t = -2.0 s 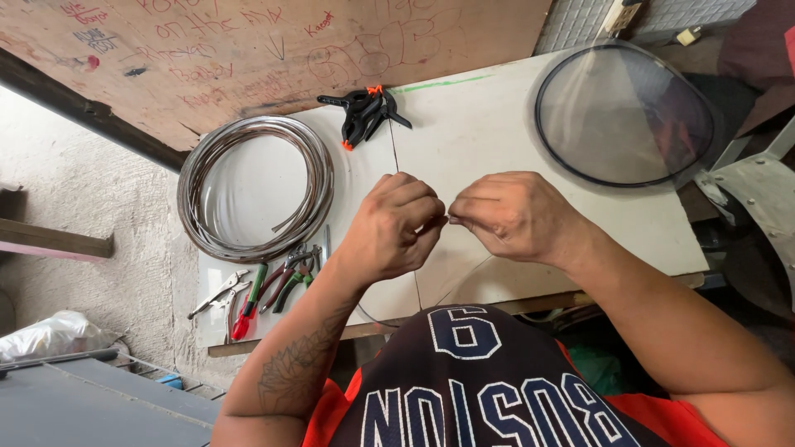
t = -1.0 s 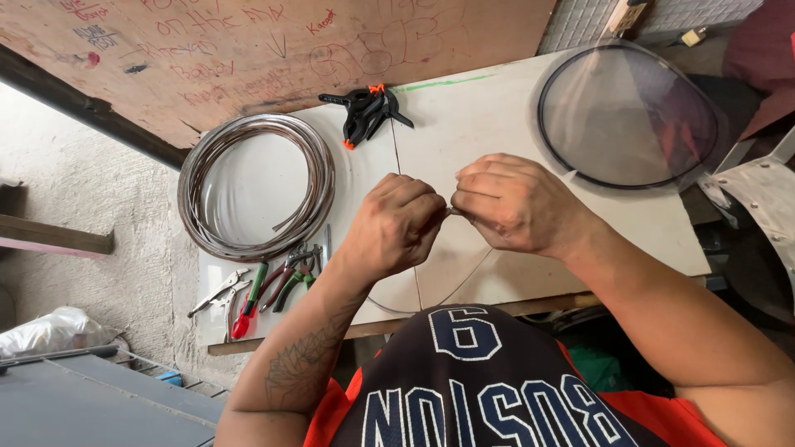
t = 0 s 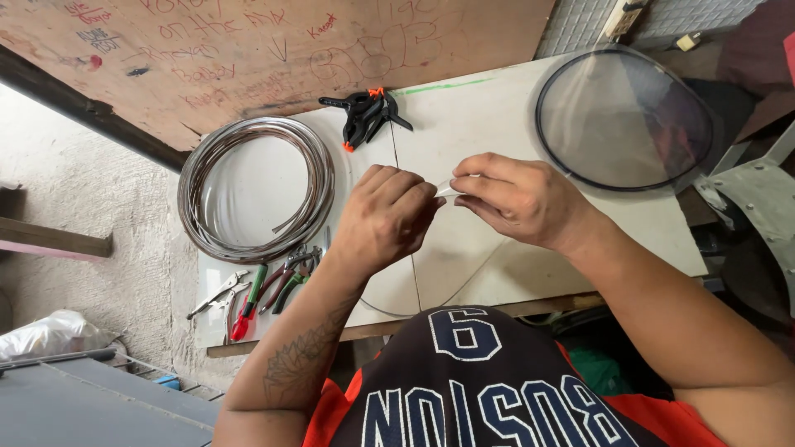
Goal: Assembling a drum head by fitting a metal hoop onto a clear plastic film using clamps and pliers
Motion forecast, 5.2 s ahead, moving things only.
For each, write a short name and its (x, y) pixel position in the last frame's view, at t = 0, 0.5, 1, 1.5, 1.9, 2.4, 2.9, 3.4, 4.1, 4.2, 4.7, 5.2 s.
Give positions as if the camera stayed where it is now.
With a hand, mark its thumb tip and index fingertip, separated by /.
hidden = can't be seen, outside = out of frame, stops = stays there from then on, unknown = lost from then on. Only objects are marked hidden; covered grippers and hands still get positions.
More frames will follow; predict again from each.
clear round plastic film: (445, 246) (444, 249) (448, 252) (448, 255) (447, 254) (445, 255) (448, 245) (461, 241) (478, 244) (478, 244) (460, 243) (449, 249)
left hand: (431, 191)/(431, 198) (436, 210)/(429, 215) (421, 210)/(420, 214) (439, 205)/(444, 207) (438, 214)/(439, 215) (417, 212)/(415, 217) (439, 198)/(442, 203) (449, 199)/(453, 203) (487, 195)/(495, 183) (488, 192)/(498, 184) (473, 198)/(478, 189) (463, 205)/(468, 196)
right hand: (457, 192)/(452, 187) (454, 200)/(456, 203) (479, 200)/(471, 182) (461, 209)/(457, 199) (450, 207)/(454, 208) (468, 202)/(464, 191) (461, 197)/(457, 192) (462, 198)/(465, 199) (500, 193)/(500, 190) (499, 194)/(499, 191) (488, 196)/(489, 189) (478, 202)/(479, 199)

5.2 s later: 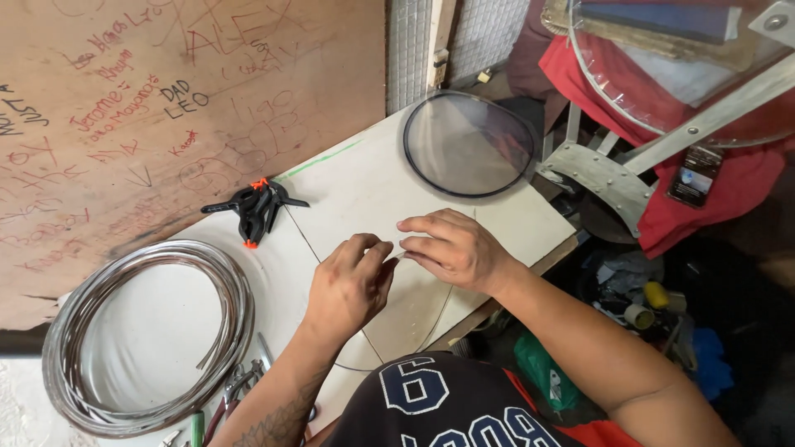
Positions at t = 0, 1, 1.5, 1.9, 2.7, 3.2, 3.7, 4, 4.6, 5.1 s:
clear round plastic film: (395, 300) (399, 305) (403, 306) (410, 304) (415, 293) (417, 291) (432, 277) (431, 278) (424, 286) (442, 282)
left hand: (389, 256)/(391, 248) (385, 256)/(390, 252) (386, 257)/(390, 250) (392, 255)/(396, 249) (391, 250)/(394, 244) (376, 264)/(375, 273) (375, 246)/(375, 242) (375, 250)/(377, 250) (379, 257)/(381, 252) (375, 262)/(377, 256)
right hand: (402, 250)/(402, 246) (399, 252)/(403, 249) (403, 254)/(407, 250) (409, 253)/(413, 248) (406, 242)/(407, 238) (403, 245)/(395, 236) (401, 233)/(394, 230) (390, 237)/(387, 233) (387, 252)/(399, 251) (400, 247)/(397, 239)

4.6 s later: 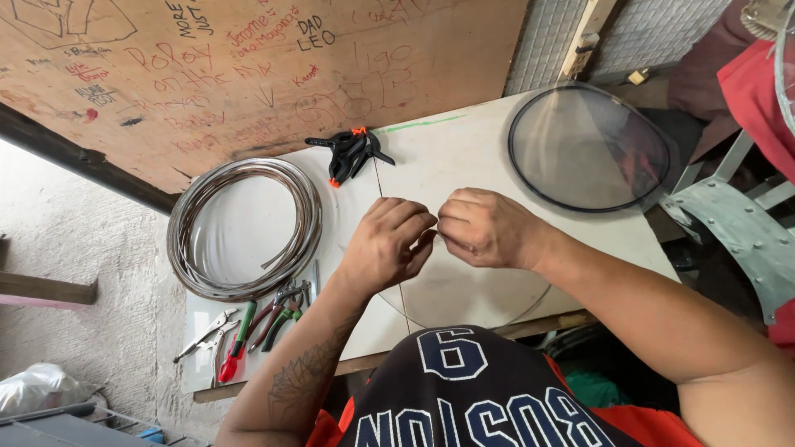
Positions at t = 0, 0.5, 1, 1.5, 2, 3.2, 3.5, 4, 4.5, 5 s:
clear round plastic film: (463, 276) (481, 278) (482, 292) (481, 286) (471, 289) (455, 280) (451, 263) (446, 261) (424, 207) (419, 240)
left hand: (429, 231)/(432, 227) (424, 234)/(426, 229) (439, 243)/(441, 244) (438, 239)/(435, 232) (439, 237)/(438, 244) (431, 230)/(424, 235) (415, 229)/(414, 224) (433, 230)/(432, 235) (428, 231)/(434, 232) (431, 280)/(427, 262)
right hand: (439, 230)/(451, 233) (452, 229)/(451, 220) (449, 240)/(450, 240) (460, 236)/(460, 226) (452, 233)/(449, 234) (450, 232)/(446, 224) (459, 223)/(457, 213) (450, 227)/(445, 229) (449, 235)/(443, 231) (477, 334)/(472, 320)

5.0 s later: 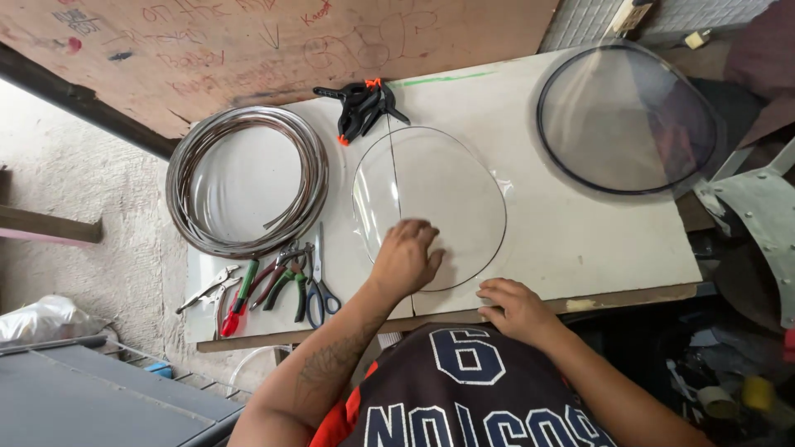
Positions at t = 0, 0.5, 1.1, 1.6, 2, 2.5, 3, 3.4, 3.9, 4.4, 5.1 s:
thin metal hoop: hidden hidden hidden hidden (248, 176) (245, 155) (260, 130) (258, 107) (420, 198) (442, 203) (439, 201)
left hand: (439, 253)/(437, 233) (444, 260)/(437, 233) (408, 275)/(404, 256) (227, 254)/(226, 254) (219, 242)/(214, 239) (211, 199)/(199, 197) (273, 179)/(257, 170) (294, 199)/(272, 190) (374, 276)/(360, 265) (388, 279)/(382, 273) (374, 271)/(370, 276)
right hand: (481, 309)/(477, 294) (503, 319)/(500, 307) (467, 299)/(462, 275) (464, 295)/(463, 271) (455, 299)/(460, 278) (454, 302)/(457, 281) (466, 302)/(466, 284) (459, 284)/(458, 268) (494, 246)/(498, 232) (490, 262)/(499, 239) (511, 264)/(515, 266)

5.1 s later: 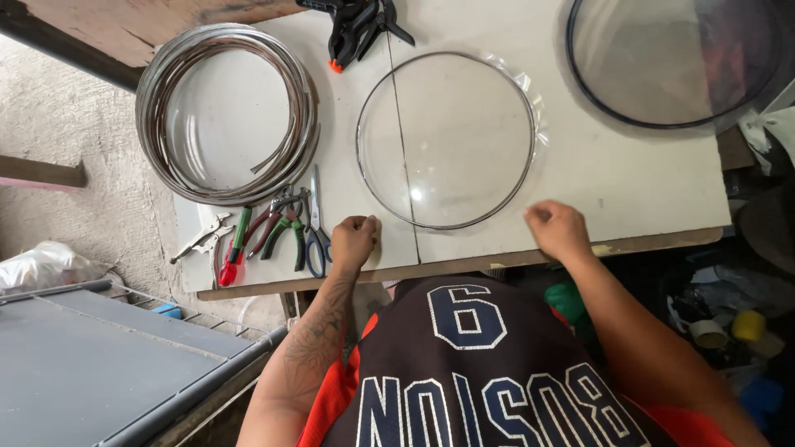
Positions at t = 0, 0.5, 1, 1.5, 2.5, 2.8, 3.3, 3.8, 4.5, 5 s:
clear round plastic film: (448, 140) (449, 136) (459, 141) (468, 143) (471, 158) (465, 175) (460, 170) (477, 121) (481, 165) (482, 166)
thin metal hoop: (446, 140) (447, 137) (458, 142) (469, 143) (470, 156) (464, 174) (459, 170) (476, 111) (481, 166) (481, 166)
left hand: (375, 219)/(370, 224) (409, 228)/(407, 226) (390, 210)/(394, 212) (410, 225)/(405, 217) (402, 209)/(400, 208) (379, 186)/(372, 181) (376, 196)/(372, 182) (372, 177)/(369, 159) (404, 221)/(399, 209) (399, 189)/(398, 187)
right hand: (524, 211)/(528, 213) (477, 216)/(480, 220) (488, 229)/(497, 212) (501, 216)/(515, 201) (502, 231)/(509, 220) (519, 236)/(524, 220) (542, 193)/(549, 189) (581, 144)/(592, 123) (497, 233)/(499, 211) (496, 251)/(501, 243)

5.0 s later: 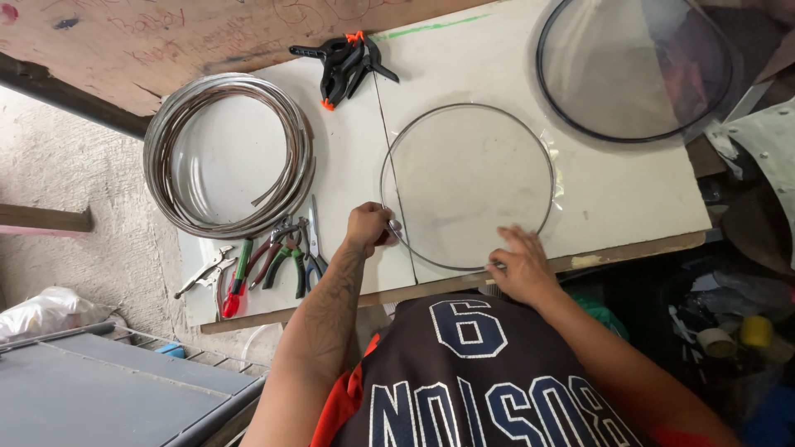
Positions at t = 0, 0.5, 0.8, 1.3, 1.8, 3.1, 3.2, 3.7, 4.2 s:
clear round plastic film: (468, 186) (452, 166) (459, 163) (460, 118) (450, 167) (445, 160) stops
thin metal hoop: (467, 186) (458, 163) (462, 162) (461, 89) (450, 167) (449, 159) stops
left hand: (391, 212)/(390, 211) (436, 237)/(436, 237) (416, 230)/(414, 230) (417, 218)/(414, 214) (419, 242)/(419, 243) (435, 235)/(435, 239) (436, 234)/(436, 240) (444, 239)/(445, 246) (439, 232)/(436, 243)
right hand: (488, 265)/(492, 258) (487, 232)/(479, 245) (480, 232)/(482, 230) (493, 212)/(496, 206) (485, 236)/(487, 233) (466, 232)/(465, 237) (453, 242)/(455, 245) (456, 234)/(460, 246) (456, 234)/(455, 246)

